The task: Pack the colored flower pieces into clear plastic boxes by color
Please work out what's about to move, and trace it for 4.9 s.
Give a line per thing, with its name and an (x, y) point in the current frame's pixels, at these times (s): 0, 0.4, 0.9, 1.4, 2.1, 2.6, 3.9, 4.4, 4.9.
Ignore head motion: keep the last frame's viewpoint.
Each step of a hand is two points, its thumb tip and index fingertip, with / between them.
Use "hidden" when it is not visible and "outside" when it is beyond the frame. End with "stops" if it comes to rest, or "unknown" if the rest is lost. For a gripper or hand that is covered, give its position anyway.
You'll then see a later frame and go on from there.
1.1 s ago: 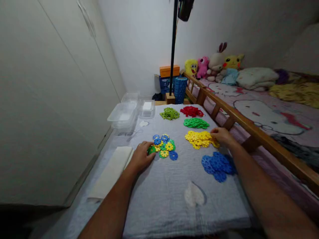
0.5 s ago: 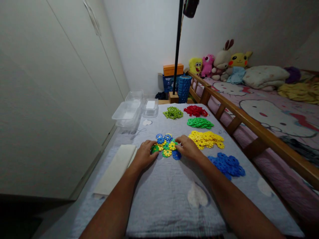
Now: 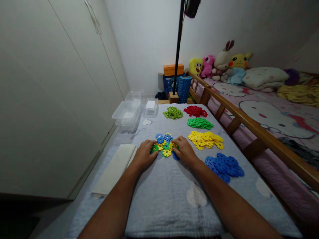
yellow flower piece: (175, 145) (174, 144) (205, 135) hidden hidden hidden hidden hidden hidden
blue flower piece: (176, 156) (176, 156) (176, 156) (176, 156) (182, 153) (223, 158) hidden hidden hidden
green flower piece: hidden (174, 149) (174, 149) (174, 149) (174, 149) (174, 149) (175, 150) (198, 123) (202, 121)
right hand: (173, 148)/(170, 144) (176, 144)/(176, 144) (204, 133)/(203, 131) (197, 136)/(195, 135) (185, 151)/(185, 152) (225, 157)/(225, 158) (177, 149)/(176, 149) (200, 125)/(200, 124) (203, 122)/(201, 121)

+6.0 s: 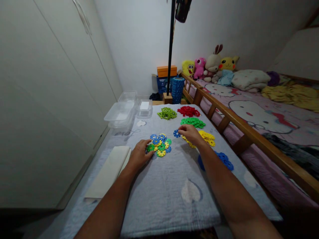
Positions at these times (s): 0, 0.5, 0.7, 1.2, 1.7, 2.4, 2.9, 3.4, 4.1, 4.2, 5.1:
blue flower piece: (176, 133) (196, 133) (196, 134) (206, 148) (212, 153) hidden hidden hidden hidden hidden hidden
green flower piece: hidden hidden hidden hidden hidden (160, 149) (164, 150) (164, 150) (188, 121) (193, 119) (191, 120)
left hand: (153, 150)/(153, 142) (153, 150)/(153, 144) (153, 150)/(153, 144) (153, 150)/(153, 144) (154, 150)/(153, 144) (152, 152)/(153, 145) (152, 153)/(152, 144) (153, 153)/(153, 144) (157, 156)/(154, 143) stops
right hand: (178, 132)/(178, 133) (199, 132)/(198, 132) (200, 133)/(198, 132) (208, 146)/(206, 146) (215, 153)/(213, 154) (161, 153)/(161, 145) (164, 153)/(164, 150) (164, 154)/(165, 148) (189, 122)/(190, 123) (191, 120)/(193, 120) (193, 119)/(190, 118)

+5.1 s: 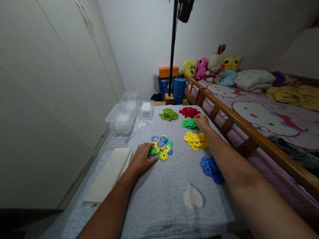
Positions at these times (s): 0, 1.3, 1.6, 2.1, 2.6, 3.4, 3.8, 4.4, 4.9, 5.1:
blue flower piece: (161, 143) (211, 151) (224, 161) (218, 160) hidden hidden hidden hidden hidden hidden
yellow flower piece: hidden (160, 145) (160, 145) (160, 145) (160, 145) (172, 138) (204, 135) hidden hidden hidden
left hand: (156, 158)/(155, 146) (156, 156)/(155, 147) (156, 155)/(156, 148) (156, 155)/(155, 147) (155, 156)/(156, 148) (159, 159)/(156, 146) (158, 159)/(156, 146) (158, 158)/(156, 146) (160, 161)/(157, 145) (161, 161)/(158, 145)
right hand: (195, 120)/(192, 120) (209, 147)/(209, 146) (223, 158)/(222, 158) (216, 160)/(216, 159) (184, 152)/(183, 153) (175, 136)/(172, 137) (205, 133)/(207, 133) (181, 142)/(178, 142) (165, 148)/(161, 143) (167, 146)/(164, 145)

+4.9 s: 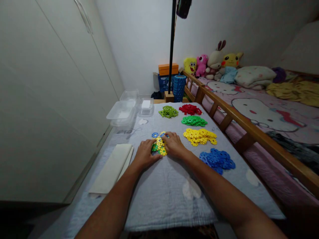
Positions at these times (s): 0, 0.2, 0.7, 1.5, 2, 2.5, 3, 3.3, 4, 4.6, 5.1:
yellow flower piece: (162, 142) (164, 142) (197, 132) hidden hidden hidden hidden hidden hidden hidden hidden
blue flower piece: hidden hidden (165, 136) (165, 136) (174, 131) (209, 151) (213, 151) hidden hidden hidden hidden
blue flower piece: hidden hidden (164, 141) (164, 141) (164, 141) (164, 141) (164, 141) (164, 141) (164, 141) (174, 138) (200, 154)
right hand: (165, 144)/(161, 139) (167, 142)/(164, 140) (198, 130)/(197, 130) (166, 135)/(166, 132) (175, 132)/(176, 132) (211, 151)/(209, 150) (215, 153)/(215, 152) (205, 146)/(204, 146) (166, 145)/(163, 139) (177, 137)/(175, 138) (202, 152)/(199, 154)

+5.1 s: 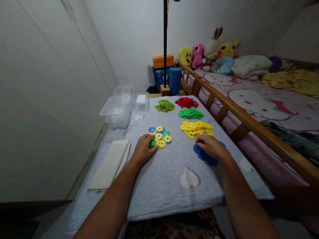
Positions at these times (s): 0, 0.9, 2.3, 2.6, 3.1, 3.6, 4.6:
yellow flower piece: (168, 139) (167, 140) (192, 126) hidden hidden hidden hidden
blue flower piece: hidden hidden (170, 141) (170, 141) (169, 141) (170, 142) (196, 148)
right hand: (199, 144)/(196, 146) (166, 144)/(165, 140) (191, 128)/(190, 123) (195, 125)/(195, 120) (169, 145)/(168, 139) (170, 144)/(167, 138) (196, 151)/(192, 146)

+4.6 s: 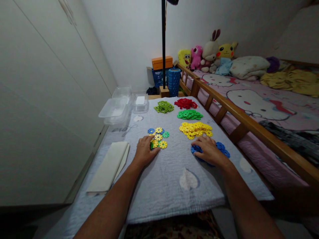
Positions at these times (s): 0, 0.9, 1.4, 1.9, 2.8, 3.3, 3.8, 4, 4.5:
yellow flower piece: (163, 145) (163, 144) (187, 127) hidden hidden hidden hidden hidden hidden
yellow flower piece: (159, 130) (159, 130) (159, 130) (159, 130) (160, 134) (165, 131) stops
left hand: (158, 148)/(156, 137) (156, 148)/(155, 139) (155, 148)/(153, 140) (154, 148)/(152, 140) (152, 145)/(152, 137) (159, 152)/(151, 133) (162, 148)/(154, 129) stops
right hand: (195, 152)/(191, 147) (162, 150)/(163, 143) (187, 131)/(185, 126) (187, 128)/(187, 124) (161, 137)/(158, 134) (165, 133)/(163, 127) stops

